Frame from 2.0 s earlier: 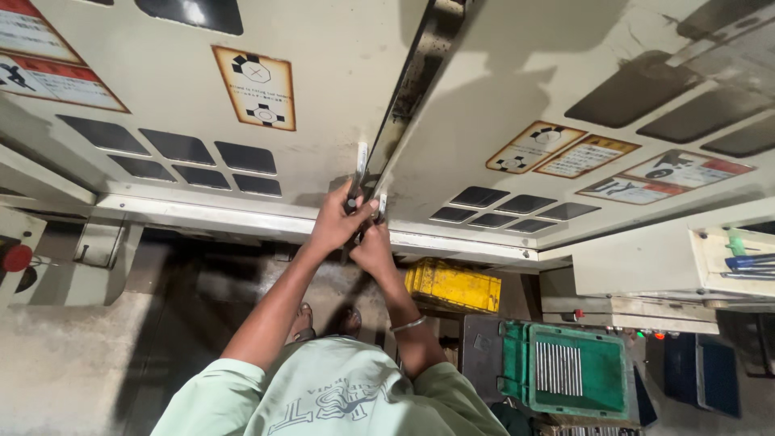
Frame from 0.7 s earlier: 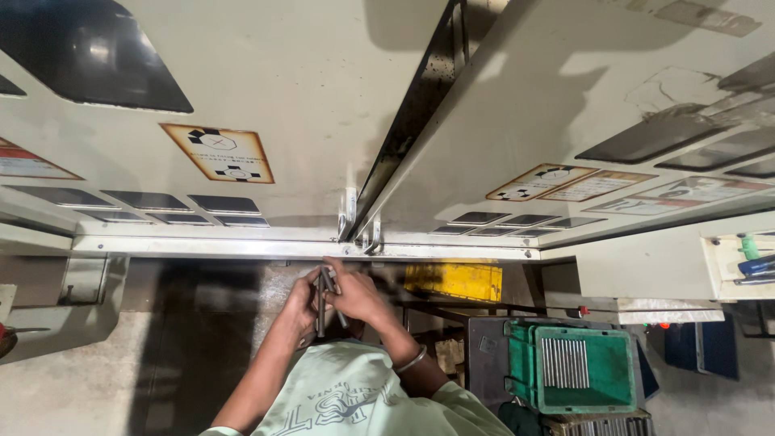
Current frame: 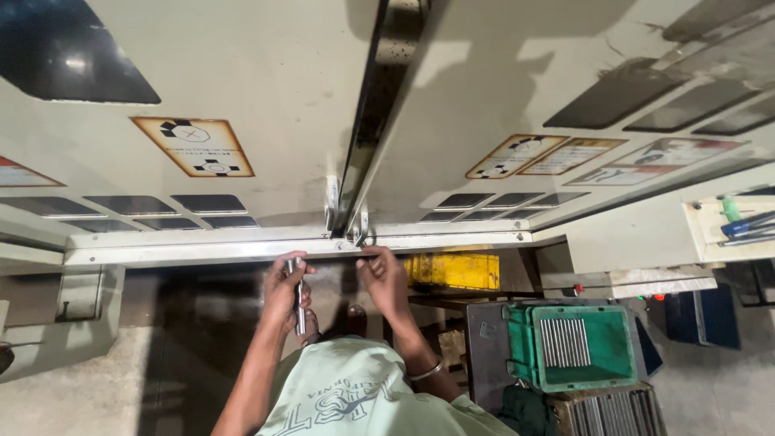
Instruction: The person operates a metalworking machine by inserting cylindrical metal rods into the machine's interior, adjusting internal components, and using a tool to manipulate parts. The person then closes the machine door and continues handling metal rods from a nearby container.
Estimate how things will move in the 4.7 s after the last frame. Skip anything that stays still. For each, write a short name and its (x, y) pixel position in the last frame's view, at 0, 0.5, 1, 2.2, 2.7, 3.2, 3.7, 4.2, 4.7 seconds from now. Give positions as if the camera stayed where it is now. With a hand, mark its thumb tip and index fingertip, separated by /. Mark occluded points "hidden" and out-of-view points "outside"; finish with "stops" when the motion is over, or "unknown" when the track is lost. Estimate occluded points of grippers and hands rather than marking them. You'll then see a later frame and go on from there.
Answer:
steel rod blank 1: (300, 297) (313, 260) (322, 256) (325, 309) (340, 309) (361, 299) (338, 311) (346, 310) (343, 318)
steel rod blank 2: (295, 297) (306, 256) (315, 248) (317, 303) (332, 299) (313, 303) (310, 314) (313, 315) (314, 319)
left hand: (303, 264)/(304, 253) (321, 229)/(321, 209) (333, 228)/(333, 215) (322, 270)/(323, 261) (346, 276)/(351, 266) (313, 269)/(321, 265) (329, 292)/(337, 294) (324, 298)/(331, 293) (326, 295)/(327, 291)
right hand: (359, 263)/(363, 249) (338, 249)/(348, 226) (339, 246)/(348, 231) (338, 308)/(334, 308) (336, 314)/(338, 303) (349, 312)/(358, 290) (331, 323)/(338, 301) (337, 322)/(346, 302) (334, 330)/(343, 309)

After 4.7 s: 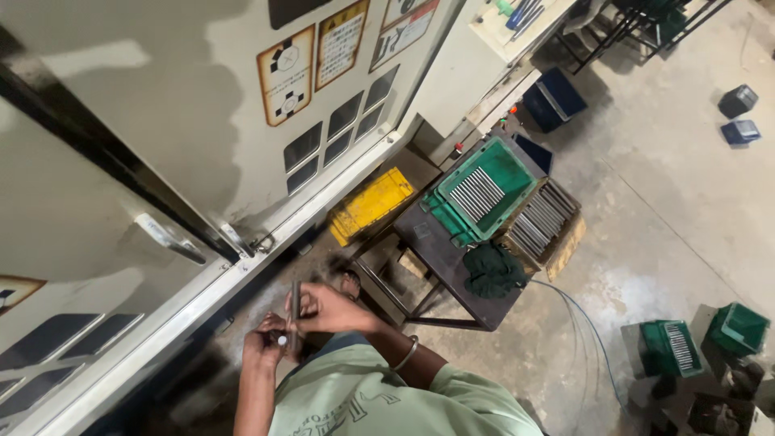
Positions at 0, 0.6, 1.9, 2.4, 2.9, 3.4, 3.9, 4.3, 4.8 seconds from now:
steel rod blank 1: (294, 317) (302, 304) (288, 305) (273, 305) (274, 268) hidden hidden hidden hidden
steel rod blank 2: (279, 338) (279, 324) (274, 341) (260, 333) (210, 318) (215, 275) (214, 269) stops
left hand: (272, 311)/(270, 308) (277, 308)/(277, 298) (268, 313)/(264, 309) (255, 305)/(252, 296) (184, 291)/(171, 279) (209, 247)/(203, 231) (219, 249)/(212, 240) (215, 253)/(203, 244) (212, 252)/(198, 247)
right hand: (295, 332)/(289, 310) (300, 310)/(301, 292) (285, 317)/(289, 253) (267, 310)/(270, 257) (268, 275)/(277, 219) (256, 274)/(234, 239) (233, 280)/(220, 249) (228, 285)/(209, 264) (223, 284)/(206, 265)

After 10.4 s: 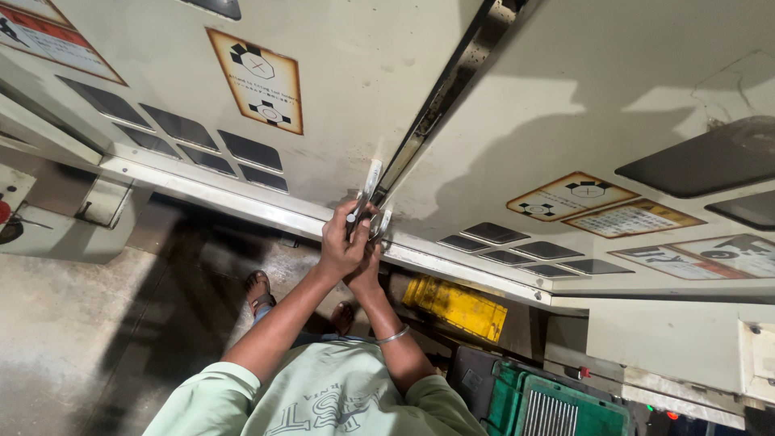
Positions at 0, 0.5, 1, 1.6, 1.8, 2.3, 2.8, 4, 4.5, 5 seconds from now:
cream sliding machine door with large window and one chuck label: (225, 73) (225, 73) (225, 73) (225, 73) (225, 73) (225, 73) (225, 73) outside outside outside
cream sliding machine door with several warning labels: (616, 178) (616, 178) (616, 178) (616, 178) (616, 178) (616, 178) (616, 178) (597, 228) (608, 253) (600, 279)
steel rod blank 1: hidden hidden hidden hidden hidden hidden hidden (436, 243) (441, 248) (230, 191)
steel rod blank 2: (351, 223) (351, 223) (351, 223) (350, 224) (350, 225) (349, 224) (349, 224) (62, 134) outside outside
left hand: (366, 219)/(362, 202) (366, 218)/(361, 202) (365, 218)/(359, 200) (365, 219)/(359, 202) (365, 220)/(360, 203) (364, 220)/(358, 203) (364, 219)/(359, 204) (10, 101)/(30, 94) outside outside
right hand: (334, 246)/(342, 235) (335, 245)/(343, 233) (335, 245)/(342, 232) (335, 245)/(344, 230) (335, 245)/(343, 232) (334, 243)/(343, 233) (334, 244)/(342, 230) (425, 240)/(461, 229) (439, 249)/(473, 237) (228, 183)/(238, 178)

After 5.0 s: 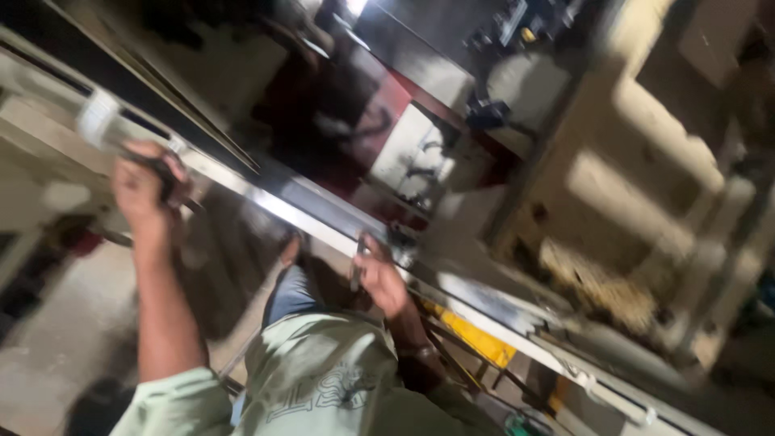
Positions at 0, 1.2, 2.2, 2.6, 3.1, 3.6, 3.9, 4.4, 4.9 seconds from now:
steel rod blank 1: (358, 263) (394, 11) hidden hidden hidden hidden hidden hidden hidden
steel rod blank 2: (163, 179) (144, 227) (157, 220) (374, 279) (510, 348) (505, 329) (509, 335) (618, 238) (631, 250)
shiny machined steel rod 1: hidden hidden (377, 137) (391, 278) (495, 324) (609, 236) (631, 234) (486, 276) (470, 295)
shiny machined steel rod 2: (647, 257) (647, 257) (647, 257) (647, 257) (647, 257) (647, 257) (627, 249) (508, 291) hidden
left hand: (129, 165)/(156, 163) (162, 217)/(176, 200) (146, 200)/(143, 192) (384, 297)/(373, 262) (510, 320)/(516, 316) (630, 243)/(626, 234) (629, 239)/(620, 237) (499, 277)/(497, 267) (478, 299)/(467, 293)
right hand: (359, 255)/(368, 250) (394, 44)/(432, 43) (439, 124)/(435, 115) (395, 280)/(398, 265) (514, 357)/(523, 340) (509, 334)/(533, 321) (515, 340)/(541, 324) (611, 237)/(630, 219) (623, 246)/(623, 222)

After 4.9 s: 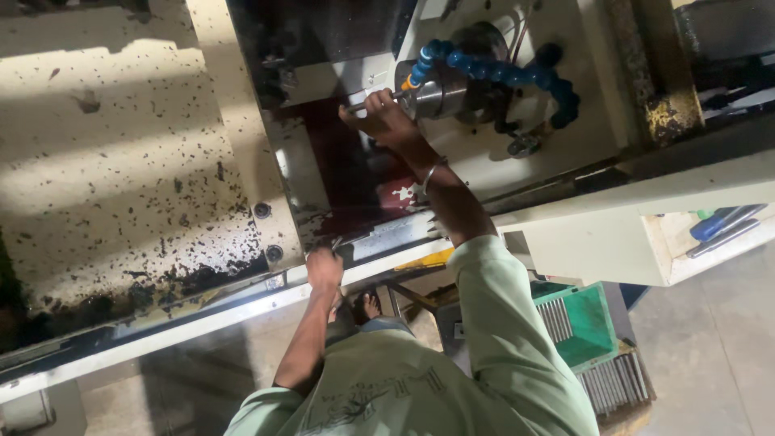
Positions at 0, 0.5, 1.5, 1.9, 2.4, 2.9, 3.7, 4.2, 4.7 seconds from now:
cream sliding machine door with large window and one chuck label: outside outside outside outside outside outside outside outside (140, 331)
cream sliding machine door with several warning labels: (642, 188) (642, 188) (642, 188) (642, 188) hidden hidden (507, 173) (471, 192) (328, 239)
steel rod blank 2: (373, 102) (393, 95) (390, 99) hidden hidden hidden hidden hidden hidden
shiny machined steel rod 1: (333, 248) (332, 248) (331, 281) outside outside outside (56, 422) (188, 397) (380, 363)
shiny machined steel rod 2: hidden hidden (347, 281) hidden hidden hidden (371, 300) (296, 339) (388, 383)
left hand: (340, 245)/(331, 248) (339, 245)/(329, 242) (336, 280)/(331, 265) outside outside outside (58, 396)/(65, 375) (198, 383)/(191, 346) (382, 355)/(380, 348)
right hand: (364, 105)/(333, 91) (389, 103)/(373, 76) (353, 266)/(344, 256) (457, 224)/(461, 209) unknown

